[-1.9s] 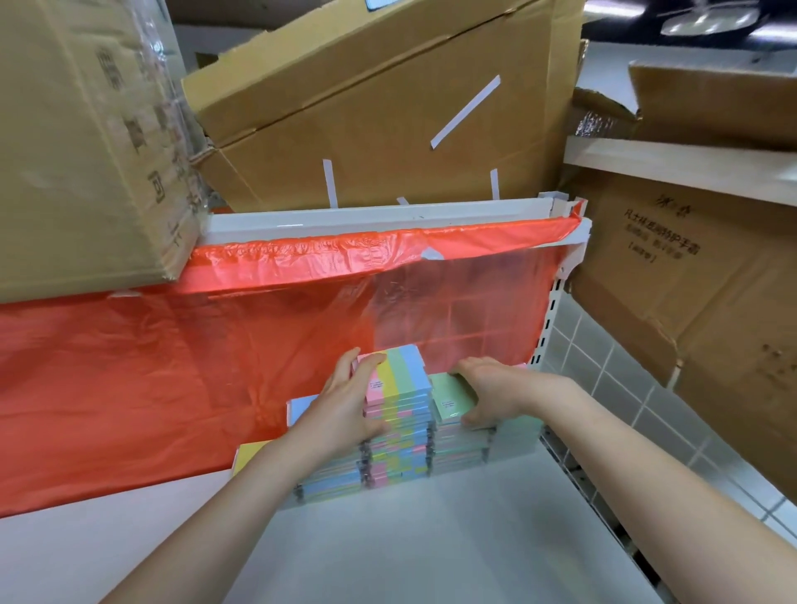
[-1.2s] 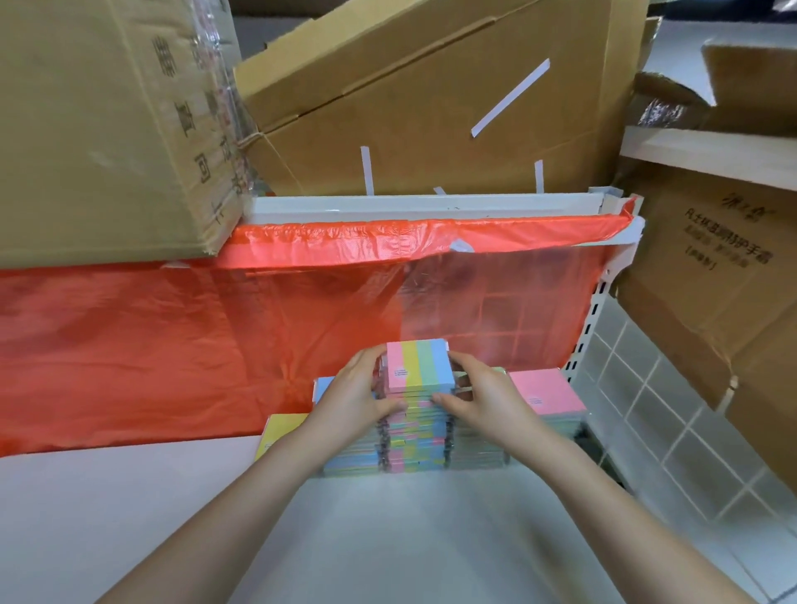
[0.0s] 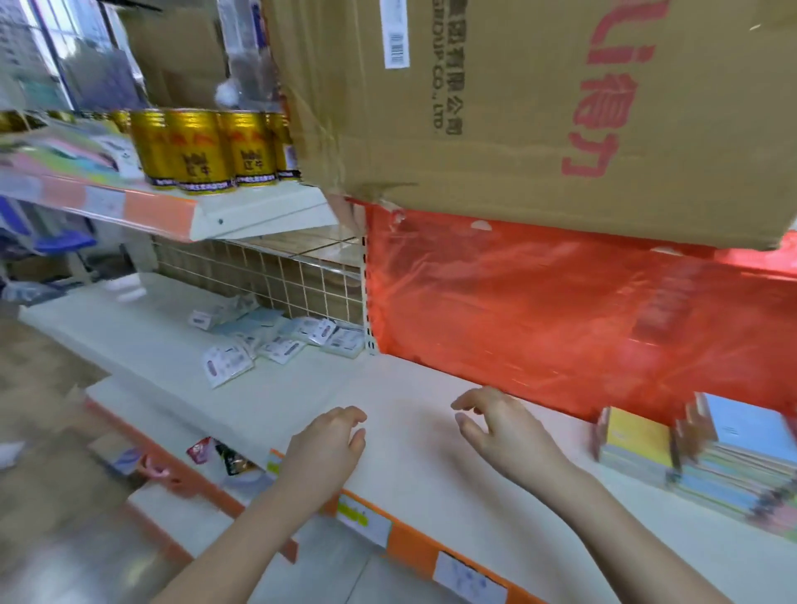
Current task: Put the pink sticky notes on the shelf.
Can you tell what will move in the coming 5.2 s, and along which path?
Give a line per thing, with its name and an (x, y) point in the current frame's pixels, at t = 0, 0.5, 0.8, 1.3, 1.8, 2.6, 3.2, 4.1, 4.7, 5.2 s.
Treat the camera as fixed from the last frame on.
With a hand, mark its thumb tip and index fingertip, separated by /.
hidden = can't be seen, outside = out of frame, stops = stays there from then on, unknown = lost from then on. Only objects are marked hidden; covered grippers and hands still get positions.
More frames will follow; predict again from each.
pink sticky note pad: hidden hidden hidden hidden (307, 342) (305, 374) (306, 361) (341, 405) (425, 437) (639, 576)
pink sticky note pad: hidden hidden hidden hidden (334, 337) (334, 368) (382, 396) (370, 421) (467, 470) outside
left hand: (360, 421)/(366, 405) (266, 413)/(275, 400) (281, 375)/(288, 359) (302, 340)/(307, 328) (309, 382)/(316, 359) (309, 417)/(312, 383) (288, 400)/(307, 375) (337, 415)/(349, 381) (424, 461)/(459, 412) outside/(647, 566)
right hand: (458, 408)/(449, 398) (332, 404)/(324, 393) (331, 372)/(328, 367) (326, 347)/(329, 337) (344, 349)/(339, 335) (331, 412)/(332, 389) (406, 406)/(404, 398) (364, 442)/(394, 410) (449, 487)/(497, 449) outside/(754, 600)

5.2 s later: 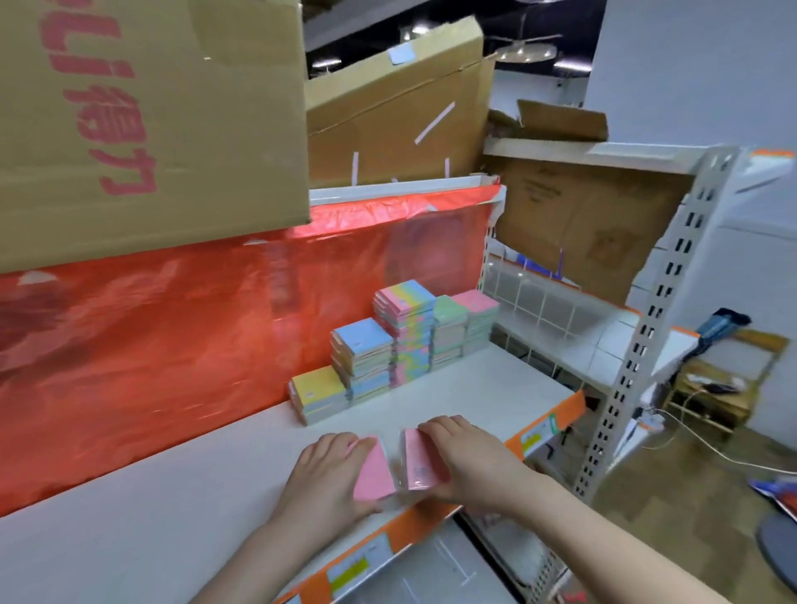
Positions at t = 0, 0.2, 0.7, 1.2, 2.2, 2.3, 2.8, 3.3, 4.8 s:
pink sticky note pad: (371, 471) (429, 449) (478, 376) (472, 292) (486, 242) (490, 244) (494, 276) (492, 287) (489, 286)
pink sticky note pad: (422, 460) (476, 439) (513, 373) (491, 305) (475, 300) (476, 300) (490, 303) hidden hidden
left hand: (390, 501)/(372, 460) (449, 481)/(428, 410) (487, 403)/(474, 351) (487, 322)/(470, 283) (494, 265)/(479, 231) (497, 265)/(481, 233) (503, 290)/(479, 273) (487, 314)/(483, 282) (332, 473)/(336, 466)
right hand: (414, 483)/(416, 425) (471, 460)/(463, 404) (512, 397)/(501, 342) (499, 323)/(485, 288) (481, 314)/(461, 298) (482, 312)/(466, 298) (513, 309)/(505, 301) (494, 316)/(495, 307) (362, 432)/(347, 436)

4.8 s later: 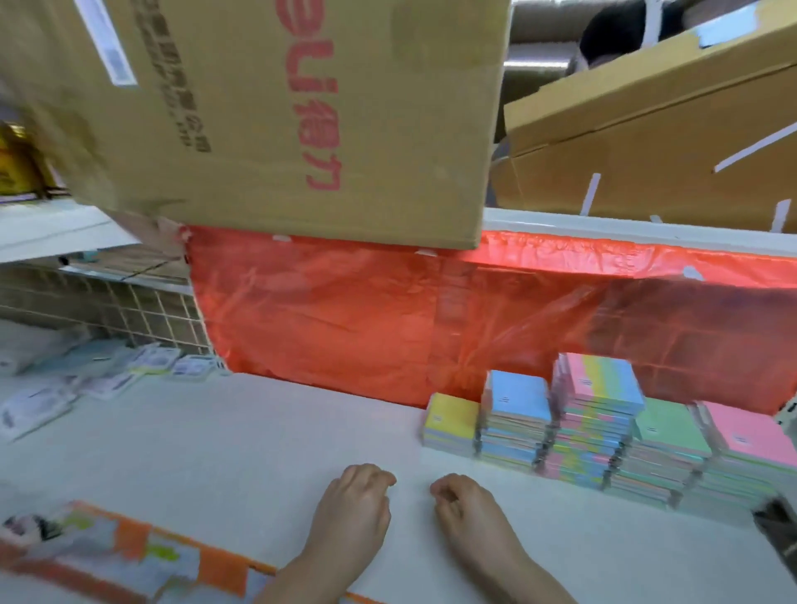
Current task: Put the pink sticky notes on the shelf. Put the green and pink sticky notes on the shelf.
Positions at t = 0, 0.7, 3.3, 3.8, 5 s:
green sticky note pad: hidden hidden hidden (205, 436) (258, 426)
pink sticky note pad: hidden hidden hidden (248, 438) (285, 441)
left hand: (383, 510)/(395, 506) (128, 465)/(148, 443) unknown
right hand: (444, 494)/(430, 484) (207, 461)/(202, 449) unknown

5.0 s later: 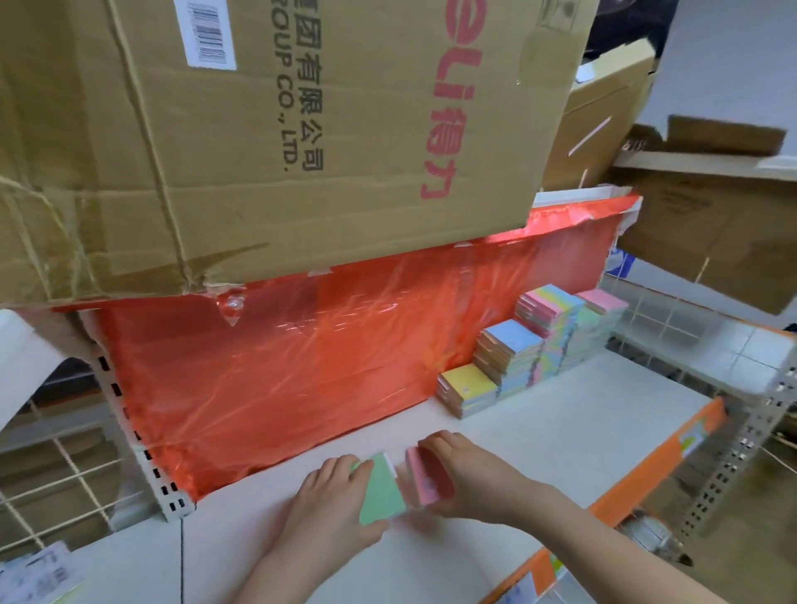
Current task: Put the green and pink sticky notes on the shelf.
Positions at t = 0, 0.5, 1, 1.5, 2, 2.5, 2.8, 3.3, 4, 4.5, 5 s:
green sticky note pad: (380, 489) (519, 438) (663, 418) (662, 366) (625, 280) (596, 303) (594, 305) (591, 307) (598, 305) stops
pink sticky note pad: (426, 476) (565, 427) (708, 413) (714, 370) (664, 310) (638, 289) (615, 293) (600, 296) (616, 285) (627, 291) (627, 291)
left hand: (390, 541)/(378, 489) (534, 480)/(506, 438) (692, 443)/(636, 385) (689, 391)/(631, 372) (636, 294)/(609, 261) (599, 311)/(579, 293) (595, 314)/(579, 295) (595, 318)/(577, 295) (619, 321)/(615, 310) (592, 373)/(576, 370) (511, 479)/(490, 470)
right hand: (421, 485)/(423, 452) (561, 450)/(551, 398) (703, 439)/(680, 378) (706, 393)/(689, 339) (658, 324)/(648, 288) (632, 301)/(623, 270) (622, 309)/(605, 283) (607, 311)/(582, 284) (616, 293)/(603, 288) (621, 344)/(604, 344) (565, 431)/(540, 426)

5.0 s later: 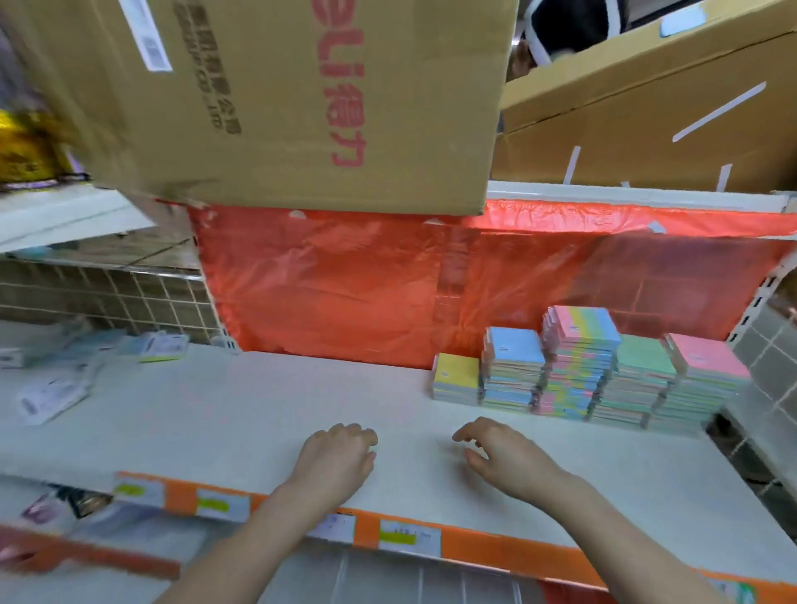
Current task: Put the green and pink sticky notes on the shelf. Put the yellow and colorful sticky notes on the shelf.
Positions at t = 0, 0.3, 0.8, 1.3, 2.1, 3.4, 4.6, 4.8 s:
yellow sticky note pad: hidden hidden (35, 395) (35, 395) (37, 383) (138, 408) (192, 405) (227, 407)
multicolor striped sticky note pad: (164, 346) (164, 346) (164, 346) (164, 346) hidden (228, 408) (249, 427) (293, 435)
left hand: (373, 442)/(374, 431) (252, 442)/(258, 426) (72, 433)/(86, 420) (56, 416)/(54, 394) (82, 405)/(68, 374) (157, 380)/(178, 383) (203, 425)/(223, 373) (237, 428)/(262, 375)
right hand: (463, 444)/(449, 428) (339, 430)/(329, 419) (177, 414)/(167, 407) (159, 383)/(150, 370) (132, 370)/(150, 346) (227, 393)/(230, 396) (222, 438)/(253, 397) (266, 447)/(300, 402)

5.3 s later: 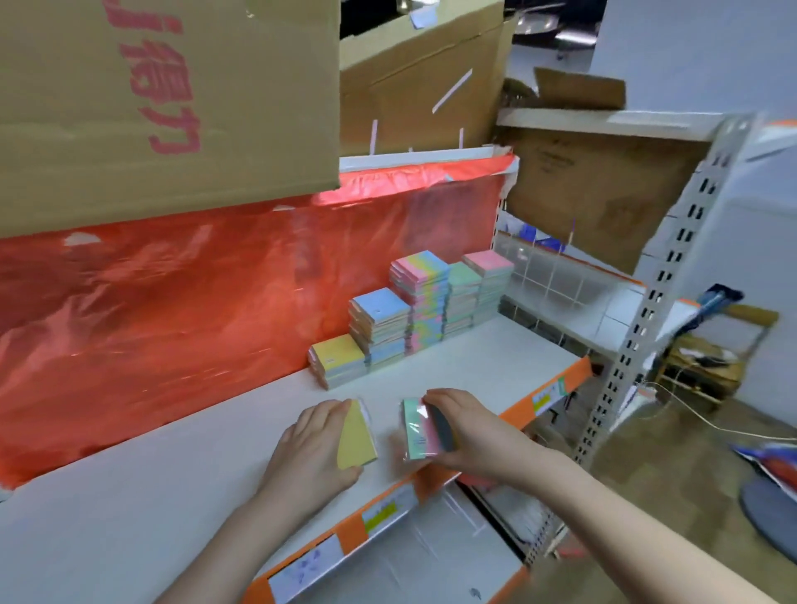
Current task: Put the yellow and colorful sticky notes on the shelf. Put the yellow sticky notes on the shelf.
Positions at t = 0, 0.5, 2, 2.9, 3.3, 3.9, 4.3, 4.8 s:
yellow sticky note pad: (355, 437) (434, 361) (354, 308) (348, 347) (345, 338) (348, 345) (348, 345) hidden
multicolor striped sticky note pad: (426, 428) (492, 359) (422, 260) (428, 259) (428, 259) (428, 259) hidden hidden
left hand: (366, 462)/(353, 387) (442, 378)/(432, 318) (374, 314)/(348, 282) (357, 355)/(345, 327) (363, 353)/(356, 333) (280, 482)/(273, 458) outside outside
right hand: (424, 451)/(420, 389) (485, 387)/(482, 326) (427, 278)/(404, 246) (412, 320)/(399, 328) (401, 368)/(386, 369) (357, 430)/(339, 433) (208, 567)/(180, 575) outside

